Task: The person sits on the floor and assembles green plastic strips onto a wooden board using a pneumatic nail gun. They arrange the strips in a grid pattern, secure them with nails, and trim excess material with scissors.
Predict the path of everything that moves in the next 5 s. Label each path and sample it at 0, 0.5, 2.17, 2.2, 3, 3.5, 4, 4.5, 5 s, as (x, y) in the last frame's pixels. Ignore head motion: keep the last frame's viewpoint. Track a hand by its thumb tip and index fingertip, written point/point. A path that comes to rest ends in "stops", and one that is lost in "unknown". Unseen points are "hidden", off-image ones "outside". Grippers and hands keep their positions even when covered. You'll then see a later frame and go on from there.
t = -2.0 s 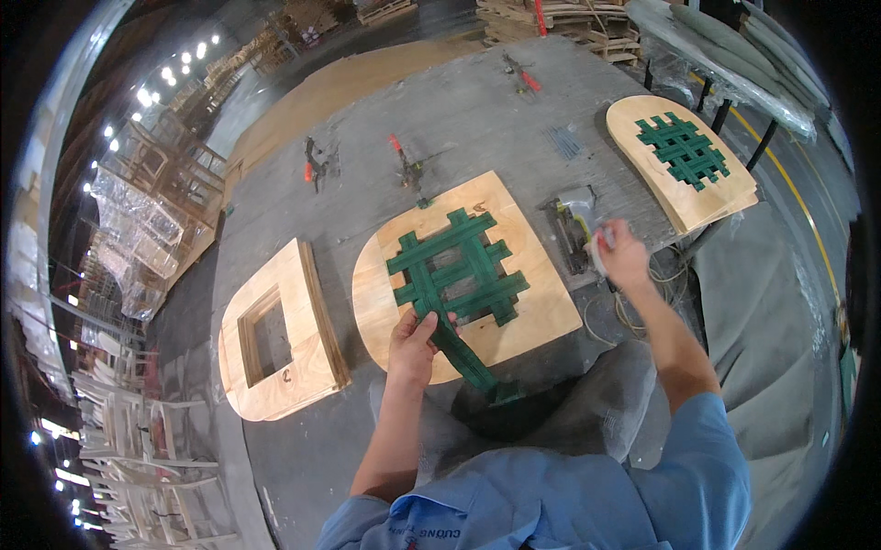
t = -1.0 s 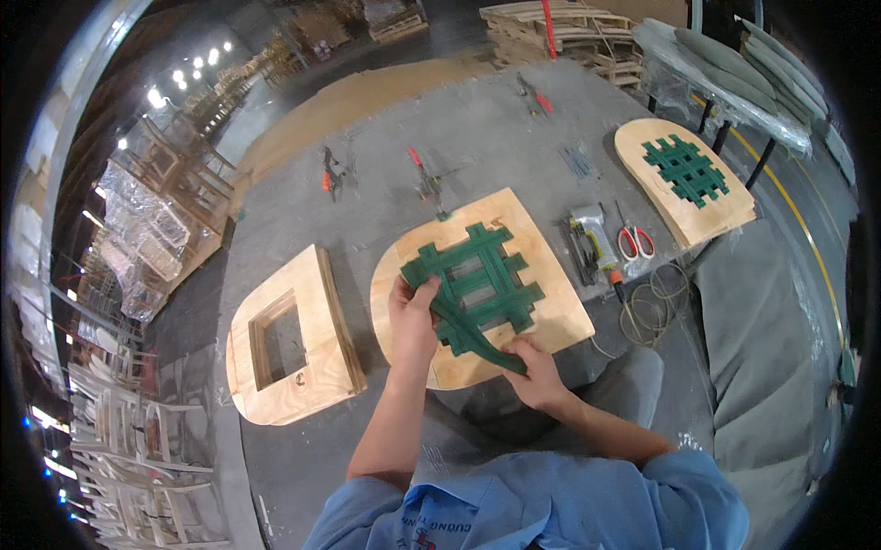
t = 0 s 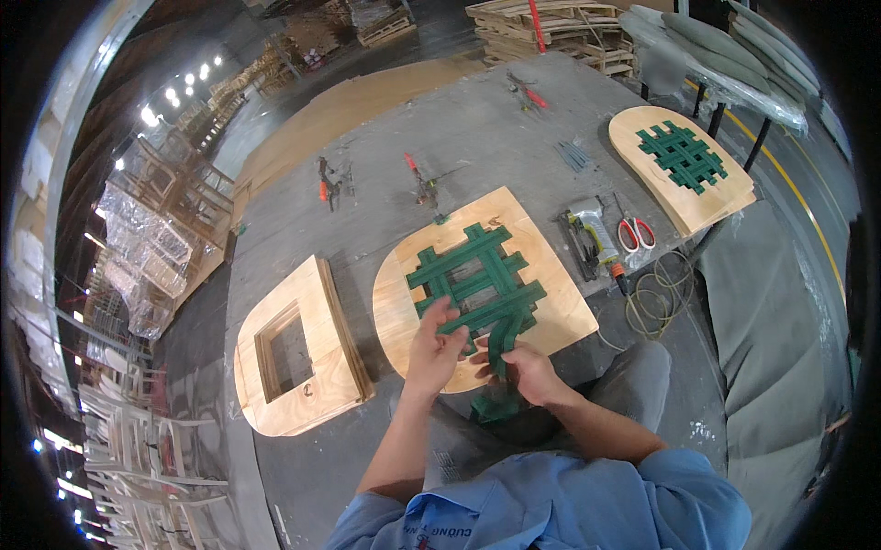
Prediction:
long green webbing strap: (500, 351) (502, 340) (482, 335) (479, 336) (504, 342) (499, 327) (499, 337) (492, 329) (488, 328)
left hand: (469, 329)/(453, 299) (477, 286)/(476, 283) (473, 286)/(460, 281) (473, 285)/(460, 281) (454, 260)/(455, 257) (454, 264)/(455, 260) (458, 259)/(461, 255) (454, 270)/(454, 264) (454, 263)/(456, 269)
right hand: (505, 353)/(479, 343) (516, 380)/(509, 370) (461, 312)/(480, 304) (462, 309)/(483, 303) (547, 309)/(544, 307) (513, 354)/(512, 344) (510, 304)/(506, 283) (471, 260)/(473, 254) (467, 265)/(464, 258)

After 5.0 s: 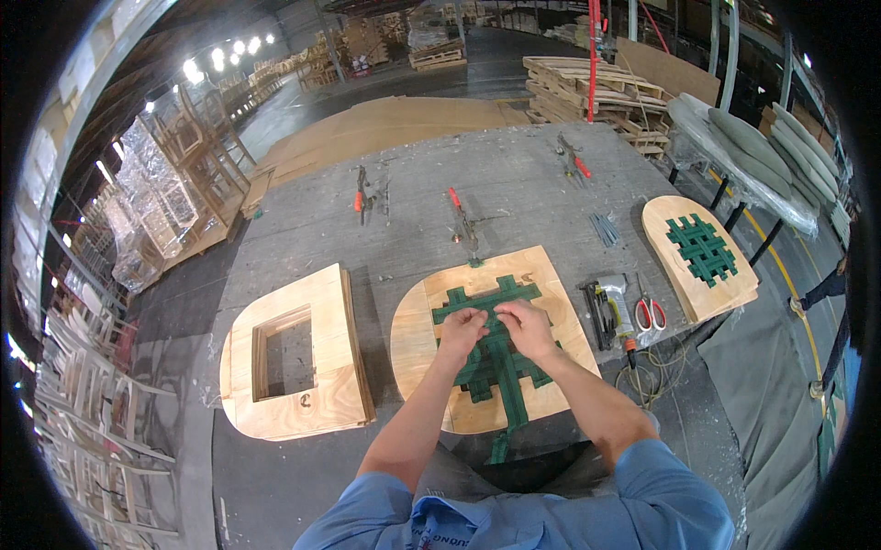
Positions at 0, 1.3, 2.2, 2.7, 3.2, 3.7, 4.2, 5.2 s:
long green webbing strap: (507, 378) (517, 386) (512, 383) (516, 384) (518, 386) (521, 386) (522, 389) (511, 386)
pneumatic nail gun: (608, 311) (608, 311) (620, 303) (521, 291) (510, 295) (507, 296) (503, 297) (569, 295)
left hand: (487, 310)/(486, 316) (504, 309)/(491, 287) (494, 303)/(483, 286) (494, 302)/(486, 286) (493, 303)/(485, 285) (488, 300)/(483, 289) (487, 301)/(482, 297) (470, 311)/(472, 307)
right hand: (501, 315)/(500, 308) (495, 274)/(496, 272) (612, 296)/(617, 293) (499, 274)/(505, 275) (485, 277)/(492, 277) (482, 281)/(489, 281) (479, 285)/(485, 286) (553, 263)/(557, 270)

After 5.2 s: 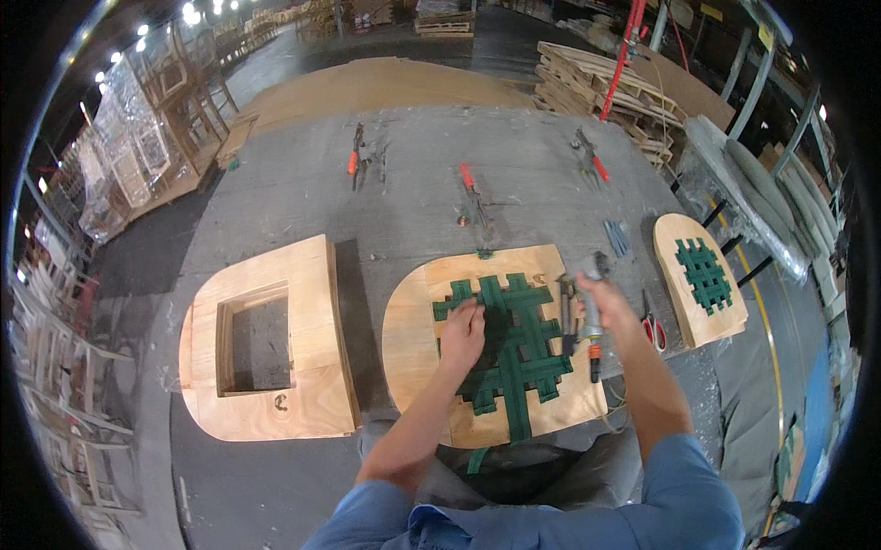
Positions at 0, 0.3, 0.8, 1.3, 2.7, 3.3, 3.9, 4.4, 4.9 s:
long green webbing strap: (515, 399) (509, 412) (513, 428) (523, 431) (520, 444) (511, 421) (504, 425) (511, 423) (523, 424)
pneumatic nail gun: (585, 308) (618, 318) (622, 322) (622, 322) (622, 322) (622, 322) (622, 322) (620, 321) (606, 412)
left hand: (481, 311)/(481, 306) (501, 476)/(498, 475) (527, 469)/(536, 470) (509, 498)/(496, 491) (507, 437)/(534, 420) (516, 449)/(510, 430) (474, 401)/(497, 398) (484, 399)/(506, 400) (489, 398)/(508, 400)
right hand: (575, 271)/(575, 278) (620, 286)/(616, 296) (601, 331)/(594, 331) (524, 398)/(515, 413) (520, 457)/(515, 474) (508, 445)/(501, 436) (529, 459)/(531, 448) (622, 318)/(632, 316) (596, 398)/(599, 393)

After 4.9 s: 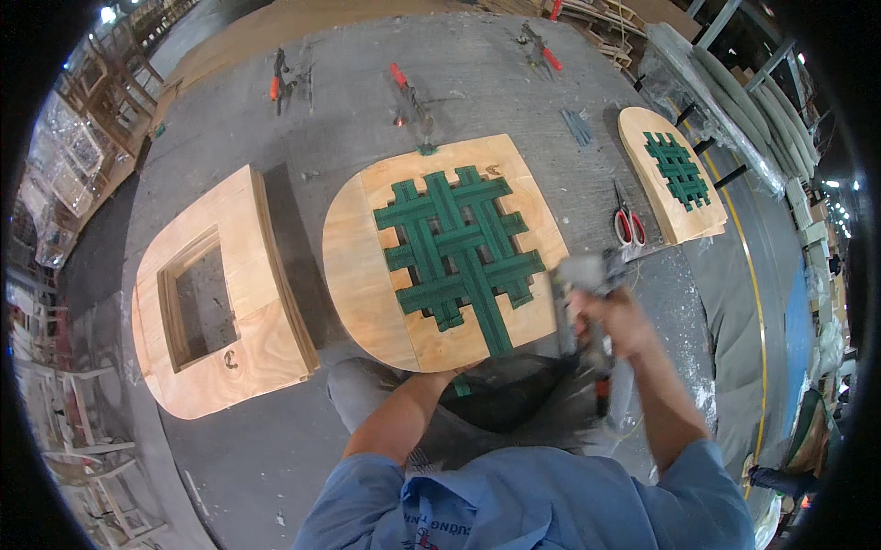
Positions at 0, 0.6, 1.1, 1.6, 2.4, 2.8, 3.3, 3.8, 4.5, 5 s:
long green webbing strap: (494, 333) (497, 331) (494, 328) (494, 324) (466, 342) (465, 339) (472, 352) (470, 356) (447, 350) (466, 352)
pneumatic nail gun: (588, 309) (532, 342) (526, 346) (538, 344) (530, 337) (524, 337) (568, 319) (587, 212) stops
red and white scissors: (628, 221) (628, 221) (628, 221) (628, 221) (628, 221) (628, 221) (628, 221) (628, 221) (616, 233) (538, 301)
left hand: (452, 309)/(473, 309) (457, 314)/(477, 317) (468, 316)/(484, 322) (504, 346)/(496, 341) (472, 257)/(483, 269) (471, 257)/(482, 268) (473, 275)/(475, 289) (472, 327)/(464, 332) (445, 284)/(451, 291) (467, 268)/(470, 283)
right hand: (574, 294)/(575, 288) (509, 341)/(516, 333) (504, 347)/(511, 336) (515, 338)/(518, 339) (504, 331)/(511, 330) (497, 335)/(504, 331) (546, 301)/(546, 306) (581, 175)/(575, 190) (614, 242)/(616, 220) (537, 314)/(527, 291)

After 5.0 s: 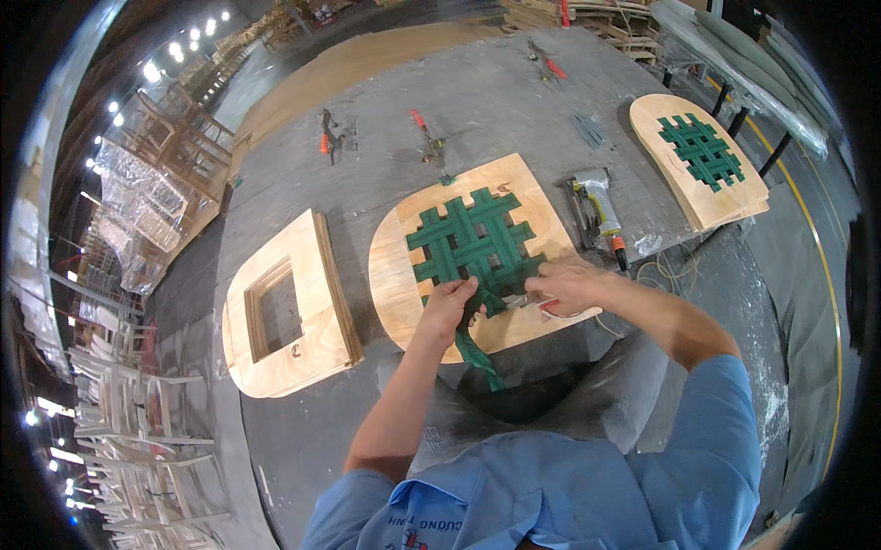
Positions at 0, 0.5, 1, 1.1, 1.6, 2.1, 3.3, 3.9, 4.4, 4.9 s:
wooden seat board with green webbing: (478, 254) (478, 254) (478, 254) (478, 254) (478, 254) (478, 254) (530, 213) (721, 158) (695, 165) (695, 165)
long green webbing strap: (468, 344) (478, 339) (456, 319) (466, 321) (474, 329) (474, 329) (497, 372) (497, 369) (502, 381) (494, 374)
red and white scissors: (548, 301) (533, 304) (646, 197) (647, 199) (652, 206) stops
red-handled toggle clamp: (431, 143) (431, 143) (431, 143) (431, 143) (447, 140) (430, 124) stops
left hand: (474, 275)/(482, 288) (479, 277)/(487, 287) (435, 247)/(437, 235) (471, 237)/(468, 219) (501, 252)/(499, 227) (498, 256)/(496, 235) (472, 326)/(477, 312) (486, 362)/(478, 350) (502, 369)/(494, 372) (513, 389)/(492, 403)
right hand: (549, 313)/(537, 293) (527, 317)/(522, 293) (647, 196)/(654, 181) (624, 180)/(629, 164) (420, 105)/(428, 105) (385, 81)/(397, 100) (611, 294)/(602, 288) (724, 196)/(718, 205) (649, 427)/(650, 428) (627, 453)/(617, 466)

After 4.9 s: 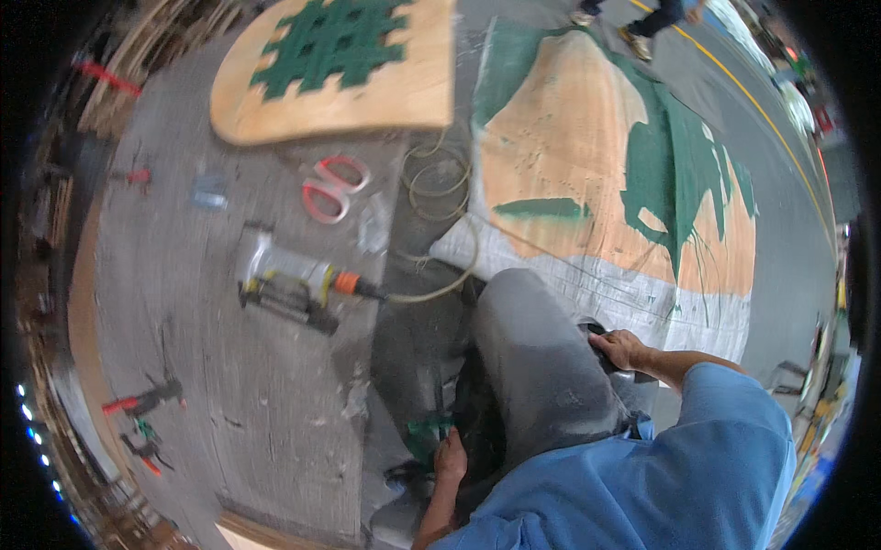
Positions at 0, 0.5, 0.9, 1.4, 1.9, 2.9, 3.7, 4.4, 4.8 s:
long green webbing strap: (429, 434) (423, 431) (419, 445) (413, 459) (404, 480) (425, 363) (400, 433) (385, 430) (398, 414)
paint-stained tarp: (613, 192) (613, 192) (613, 192) (613, 192) (613, 192) (597, 217) (598, 210) (597, 229) (596, 212)
coiled air hose: (440, 192) (440, 192) (440, 192) (440, 192) (440, 192) (421, 209) (406, 228) (441, 188) (441, 188)
dark roll of green webbing: hidden (481, 390) (499, 384) (519, 376) (500, 407) (527, 404) stops
left hand: (455, 423)/(458, 437) (441, 470)/(449, 478) (434, 467)/(443, 469) (412, 464)/(416, 467) (408, 484)/(410, 486) (413, 294)/(411, 275) (346, 425)/(339, 430) (340, 429)/(319, 423) (355, 405)/(328, 398)
right hand: (594, 339)/(599, 344) (581, 424)/(583, 419) (564, 421)/(569, 420) (539, 353)/(542, 350) (494, 396)/(505, 383) (631, 311)/(623, 308) (577, 337)/(576, 343) (510, 368)/(516, 353) (510, 375)/(511, 359)

